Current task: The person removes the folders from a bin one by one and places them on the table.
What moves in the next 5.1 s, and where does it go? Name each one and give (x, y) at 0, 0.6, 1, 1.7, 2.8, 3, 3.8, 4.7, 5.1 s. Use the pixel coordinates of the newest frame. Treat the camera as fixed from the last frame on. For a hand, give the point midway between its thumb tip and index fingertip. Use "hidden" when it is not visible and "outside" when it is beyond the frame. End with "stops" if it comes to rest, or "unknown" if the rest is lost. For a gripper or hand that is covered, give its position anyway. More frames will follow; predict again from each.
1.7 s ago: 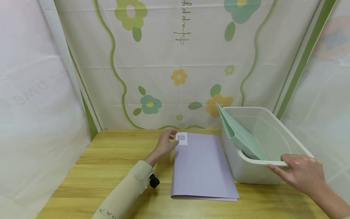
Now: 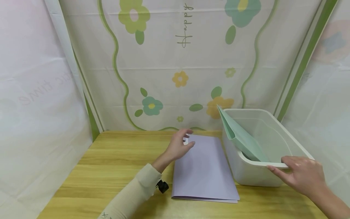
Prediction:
mint green folder: (244, 140) (244, 140) (244, 140) (244, 140) (245, 140) (246, 139) (248, 139) (254, 135) (256, 134)
left hand: (194, 138) (202, 137) (208, 136) (219, 136) (231, 133) (235, 133) (248, 137) (258, 130) (255, 128)

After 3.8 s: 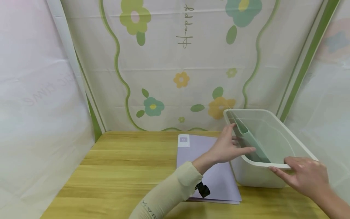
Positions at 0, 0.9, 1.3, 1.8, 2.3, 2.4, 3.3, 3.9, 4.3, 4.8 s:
mint green folder: (249, 139) (256, 135) (257, 134) (257, 134) (257, 133) (257, 133) (249, 130) (248, 131) (250, 129) (249, 127)
left hand: (249, 137) (260, 130) (256, 129) (256, 126) (257, 125) (257, 125) (252, 126) (246, 124) (245, 124) (242, 124)

